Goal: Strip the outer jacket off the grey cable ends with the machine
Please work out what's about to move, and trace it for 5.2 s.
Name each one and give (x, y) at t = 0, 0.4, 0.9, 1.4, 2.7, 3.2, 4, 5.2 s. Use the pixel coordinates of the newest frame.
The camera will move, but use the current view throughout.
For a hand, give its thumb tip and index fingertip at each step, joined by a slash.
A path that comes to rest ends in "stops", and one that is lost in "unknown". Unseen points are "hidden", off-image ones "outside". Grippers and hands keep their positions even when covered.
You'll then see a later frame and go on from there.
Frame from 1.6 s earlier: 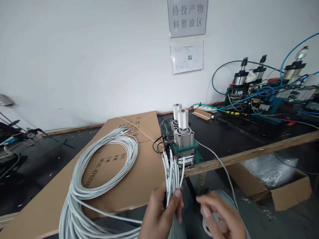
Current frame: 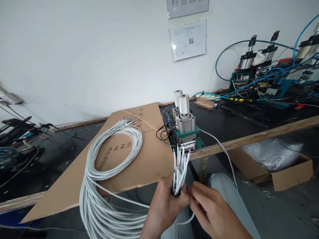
bundle of grey cables: (179, 175) (178, 176) (181, 176) (172, 174) (170, 172) (170, 162) (177, 160) (172, 160)
single grey cable: (192, 211) (194, 212) (195, 212) (184, 200) (182, 195) (195, 171) (193, 160) (192, 156)
left hand: (181, 190)/(180, 193) (182, 192)/(183, 194) (183, 193)/(182, 196) (182, 182)/(180, 191) (181, 183)/(179, 187) (181, 164)/(179, 174) (185, 164)/(184, 168) (184, 161)/(181, 170)
right hand: (189, 195)/(192, 210) (188, 196)/(194, 211) (189, 198)/(191, 213) (184, 191)/(186, 211) (183, 187)/(182, 204) (193, 160)/(189, 170) (197, 162)/(188, 154) (192, 153)/(185, 150)

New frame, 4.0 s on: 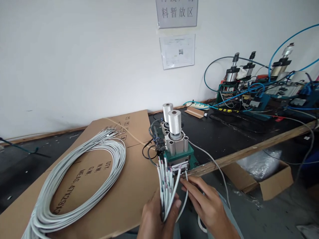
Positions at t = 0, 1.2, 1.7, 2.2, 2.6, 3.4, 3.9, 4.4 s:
bundle of grey cables: (167, 191) (161, 193) (158, 193) (155, 194) (160, 204) (161, 212) (165, 210) (168, 207)
single grey cable: (187, 189) (185, 182) (185, 182) outside hidden hidden hidden hidden
right hand: (192, 190)/(181, 181) (185, 178)/(177, 174) (185, 178)/(177, 174) outside/(161, 238) unknown

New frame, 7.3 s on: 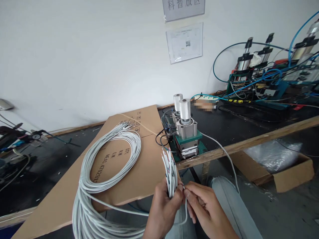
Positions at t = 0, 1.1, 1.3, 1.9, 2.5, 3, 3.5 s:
single grey cable: (186, 204) (185, 203) (183, 202) (184, 199) (185, 201) (184, 200) (183, 197)
right hand: (184, 189)/(190, 211) (183, 192)/(185, 210) (182, 191)/(185, 211) (182, 189)/(181, 207) (185, 192)/(179, 201) stops

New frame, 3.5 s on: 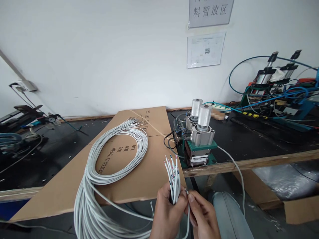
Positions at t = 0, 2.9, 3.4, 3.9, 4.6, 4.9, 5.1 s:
bundle of grey cables: (174, 183) hidden hidden (181, 182) (155, 232) (163, 216) (169, 210)
single grey cable: (189, 207) (201, 169) (201, 170) (217, 208) outside hidden hidden
right hand: (189, 195)/(185, 213) (204, 167)/(197, 160) (205, 168)/(199, 163) (221, 219)/(211, 209) outside/(154, 231) (196, 238)/(185, 212) (203, 220)/(193, 213)

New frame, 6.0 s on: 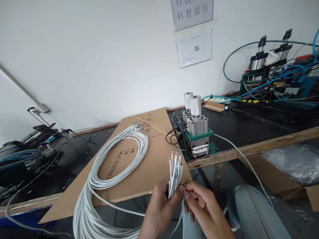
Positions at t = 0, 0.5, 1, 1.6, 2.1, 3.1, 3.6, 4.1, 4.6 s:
single grey cable: (182, 204) (188, 210) (189, 217) (183, 204) (185, 200) (187, 196) (191, 191) (188, 195) (188, 195)
left hand: (184, 184)/(184, 195) (180, 193)/(179, 199) (180, 198)/(177, 199) (180, 187)/(178, 198) (184, 183)/(182, 197) (188, 182)/(184, 191) (186, 182)/(185, 191) (188, 180)/(185, 188) (189, 178)/(187, 187)
right hand: (183, 191)/(182, 204) (186, 198)/(191, 213) (187, 202)/(190, 217) (183, 193)/(183, 212) (185, 191)/(184, 209) (187, 187)/(187, 204) (190, 185)/(188, 199) (188, 188)/(185, 201) (188, 186)/(185, 200)

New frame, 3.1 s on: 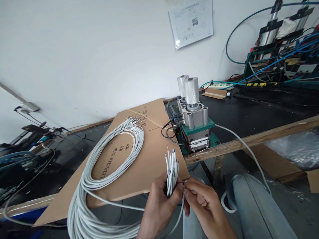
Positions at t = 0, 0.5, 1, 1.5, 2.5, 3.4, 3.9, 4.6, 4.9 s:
bundle of grey cables: (172, 175) (173, 176) (172, 173) (173, 172) (168, 151) (168, 151) (171, 155) (162, 203) (165, 201)
single grey cable: (183, 198) (187, 192) (184, 197) (185, 197) (202, 153) (202, 151) (204, 161) (183, 210) (183, 230)
left hand: (184, 182)/(180, 192) (182, 182)/(180, 193) (184, 180)/(181, 189) (185, 178)/(183, 188) (176, 149)/(173, 167) (178, 149)/(178, 166) (181, 155)/(180, 172) (172, 214)/(175, 213) (172, 215)/(171, 222)
right hand: (183, 188)/(183, 206) (187, 185)/(185, 201) (184, 189)/(181, 203) (185, 187)/(182, 202) (203, 143)/(199, 153) (202, 139)/(198, 149) (203, 151)/(200, 162) (180, 201)/(182, 209) (174, 226)/(185, 233)

